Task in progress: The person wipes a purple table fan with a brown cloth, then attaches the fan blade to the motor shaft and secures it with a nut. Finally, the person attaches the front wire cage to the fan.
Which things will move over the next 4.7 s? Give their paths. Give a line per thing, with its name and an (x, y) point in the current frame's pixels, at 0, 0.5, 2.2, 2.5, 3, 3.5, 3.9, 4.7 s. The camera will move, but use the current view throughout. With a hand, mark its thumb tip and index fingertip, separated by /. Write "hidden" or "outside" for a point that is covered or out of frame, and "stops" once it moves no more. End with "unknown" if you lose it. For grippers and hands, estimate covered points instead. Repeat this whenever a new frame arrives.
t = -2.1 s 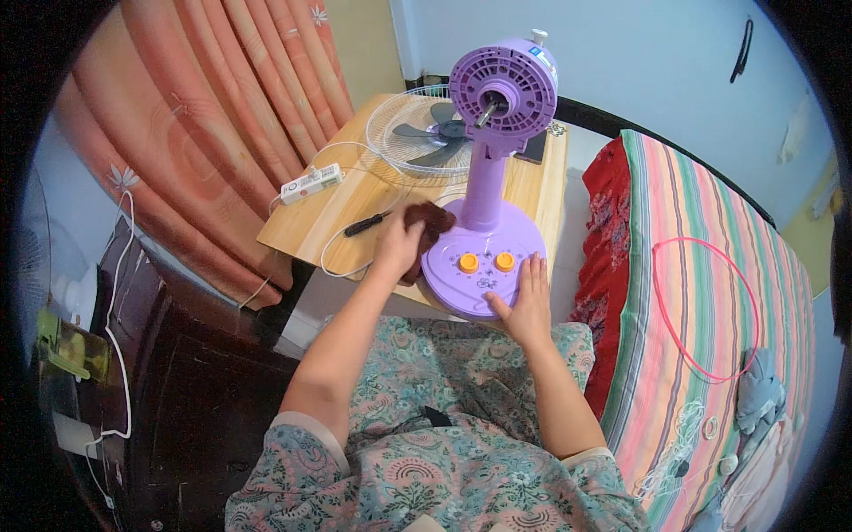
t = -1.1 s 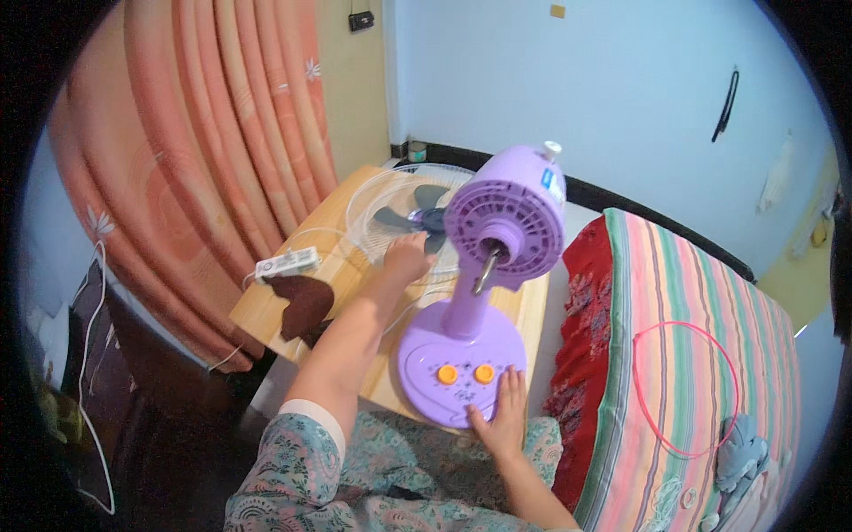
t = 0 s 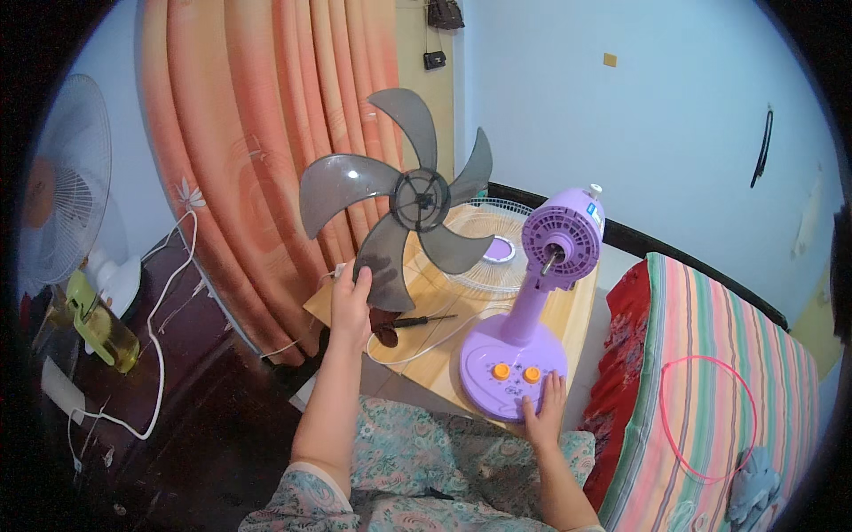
gray fan blade: (421, 199) (411, 279) (434, 346) (435, 350) (455, 332) (498, 334) (508, 337) (468, 319)
left hand: (368, 265)/(375, 252) (353, 363)/(353, 342) (401, 348)/(419, 333) (404, 348)/(424, 331) (425, 338)/(413, 297) (441, 342)/(433, 300) (464, 331)/(454, 302) (450, 286)/(469, 267)
right hand: (525, 401)/(552, 377) (447, 359)/(474, 312) (454, 355)/(464, 339) (455, 357)/(464, 343) (475, 347)/(474, 329) (518, 335)/(506, 318) (521, 337)/(511, 321) (487, 404)/(499, 341)

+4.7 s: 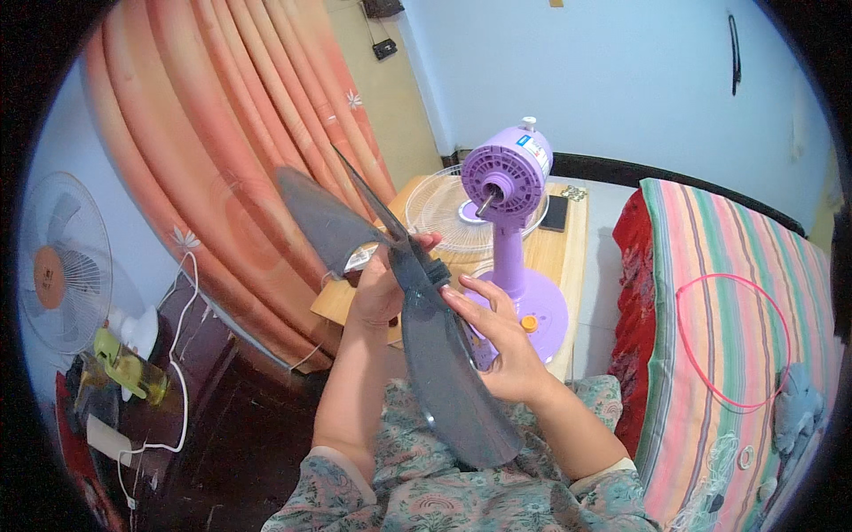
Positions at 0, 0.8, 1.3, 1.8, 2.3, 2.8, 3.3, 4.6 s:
gray fan blade: (418, 277) (401, 315) (400, 318) (395, 340) (389, 292) (436, 246) (437, 244) (495, 228)
left hand: (400, 250)/(417, 229) (413, 265)/(454, 240) (396, 273)/(427, 275) (386, 294)/(414, 289) (379, 258)/(340, 214) (393, 227)/(378, 200) (395, 223)/(394, 207) (415, 265)/(381, 240)
right hand: (460, 356)/(450, 290) (425, 380)/(425, 331) (430, 373)/(425, 330) (431, 383)/(422, 342) (488, 314)/(485, 282) (489, 329)/(488, 281) (492, 304)/(489, 271) (502, 244)/(512, 231)

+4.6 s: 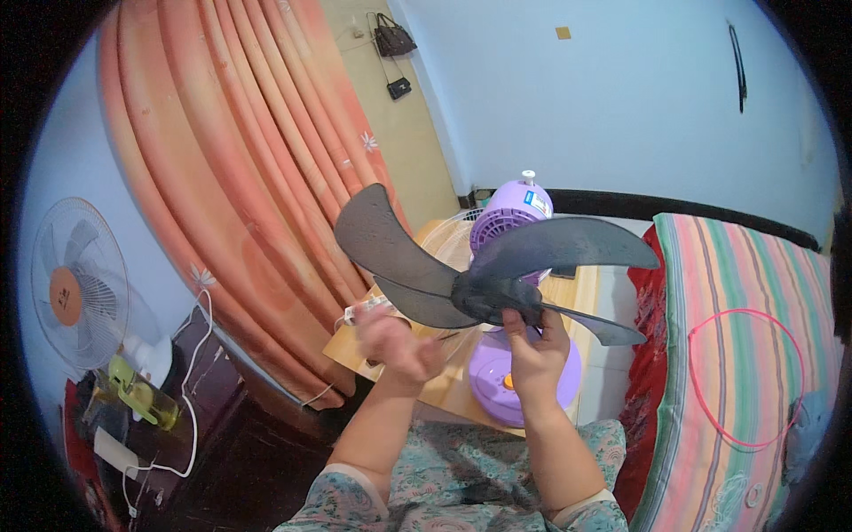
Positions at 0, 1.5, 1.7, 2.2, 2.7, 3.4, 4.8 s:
gray fan blade: (495, 294) (615, 261) (622, 259) (622, 264) (616, 257) (619, 269) (595, 275)
purple table fan body: (514, 273) (514, 294) (509, 305) (494, 321) (492, 321) (502, 328) (498, 335)
left hand: (414, 335)/(379, 312) (481, 191)/(501, 197) (468, 203)/(486, 205) (468, 255)/(465, 221) (468, 265)/(456, 225) (462, 285)/(447, 230) (459, 300)/(441, 240)
right hand: (502, 311)/(514, 295) (616, 259)/(594, 251) (616, 257)/(600, 259) (626, 259)/(624, 245) (647, 258)/(612, 239) (636, 292)/(617, 228) (596, 316)/(607, 234)

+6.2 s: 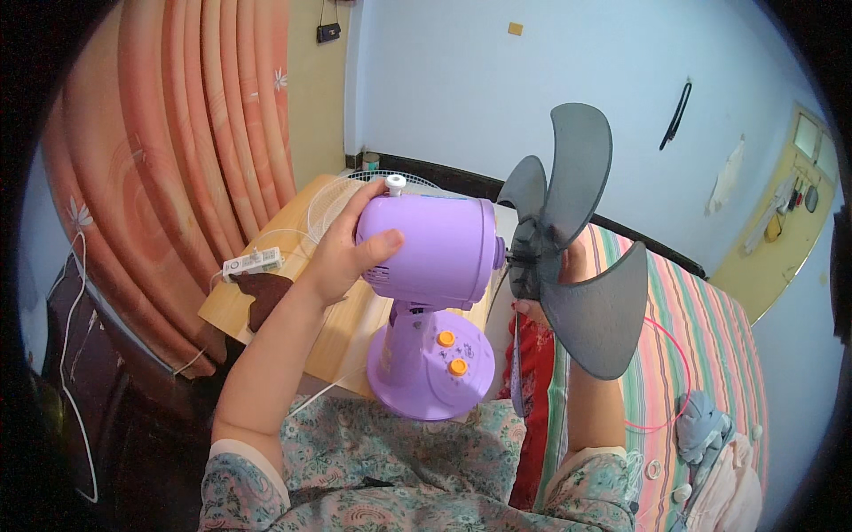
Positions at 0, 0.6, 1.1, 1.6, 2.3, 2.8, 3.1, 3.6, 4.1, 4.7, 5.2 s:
gray fan blade: (534, 259) (546, 264) (542, 266) (534, 264) (524, 255) (525, 266) (531, 271) (520, 258) (515, 246) (479, 237) (483, 243)
purple table fan body: (421, 305) (418, 337) (418, 337) (418, 337) (418, 307) (418, 300) (420, 301) (421, 260) (417, 285) (403, 298) (404, 295)
left hand: (398, 239)/(388, 186) (491, 265)/(501, 246) (495, 256)/(500, 244) (485, 211)/(478, 173) (447, 193)/(421, 174) (404, 173)/(403, 188) (410, 170)/(413, 186) (379, 127)/(394, 135) (419, 306)/(396, 260) (394, 266)/(389, 239) (284, 342)/(286, 327)
right hand: (508, 311)/(549, 223) (513, 301)/(533, 237) (502, 303)/(549, 226) (501, 301)/(540, 232) (532, 263)/(520, 237) (518, 275)/(531, 234) (514, 274)/(522, 257) (503, 272)/(535, 242) (496, 284)/(538, 223) (438, 273)/(512, 226) (524, 342)/(540, 317)

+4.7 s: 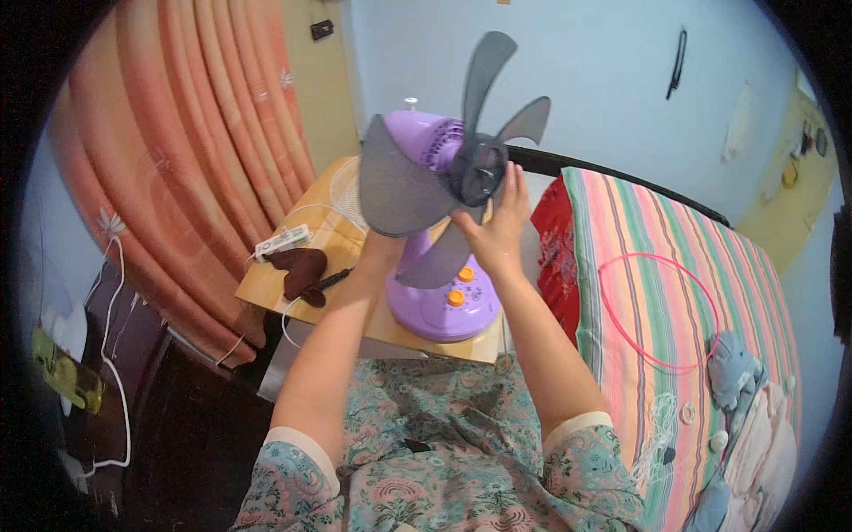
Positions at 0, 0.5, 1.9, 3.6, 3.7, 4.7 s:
white plastic ring nut: (687, 414) (687, 414) (684, 414) (498, 362) (499, 364) (483, 362)
dark gray blade cap nut: (668, 455) (668, 455) hidden (530, 371) (523, 369) (515, 354)
left hand: (414, 217)/(407, 195) (316, 288)/(318, 275) (505, 358)/(513, 356) (488, 383)/(488, 362) (489, 390)/(488, 368) (480, 387)/(465, 323)
right hand: (453, 214)/(513, 163) (540, 271)/(553, 248) (678, 426)/(683, 417) (502, 397)/(531, 353) (495, 395)/(526, 351) (517, 384)/(541, 334)

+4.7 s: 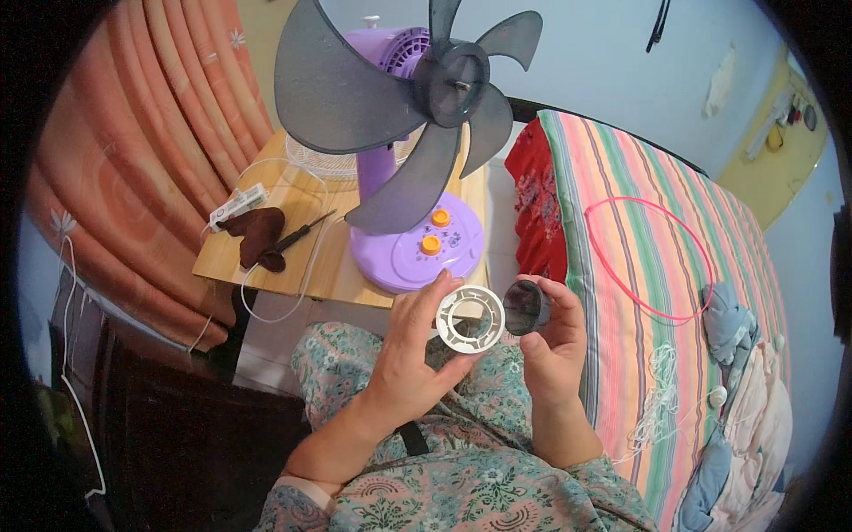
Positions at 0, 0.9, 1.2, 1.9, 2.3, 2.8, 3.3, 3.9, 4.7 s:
purple table fan body: (386, 180) (386, 180) (386, 180) (386, 180) (386, 180) (391, 165) (386, 159) (381, 164) (382, 133)
white plastic ring nut: (470, 319) (475, 271) (476, 239) (502, 115) (494, 117) (491, 109) (485, 104) (510, 119) (538, 137)
dark gray blade cap nut: (524, 307) (517, 296) (517, 269) (532, 142) (529, 139) (520, 132) (517, 128) (540, 142) (566, 160)
left hand: (469, 350)/(444, 270) (462, 294)/(474, 271) (474, 264)/(472, 226) (313, 177)/(313, 154) (318, 70)/(319, 58) (355, 52)/(352, 48) (360, 63)/(343, 54) (368, 68)/(354, 54) (380, 144)/(363, 100)
right hand: (516, 344)/(539, 279) (472, 314)/(504, 245) (472, 269)/(495, 199) (499, 141)/(518, 102) (501, 146)/(512, 103) (483, 143)/(502, 96) (477, 134)/(500, 85) (523, 144)/(534, 100) (537, 155)/(544, 124)

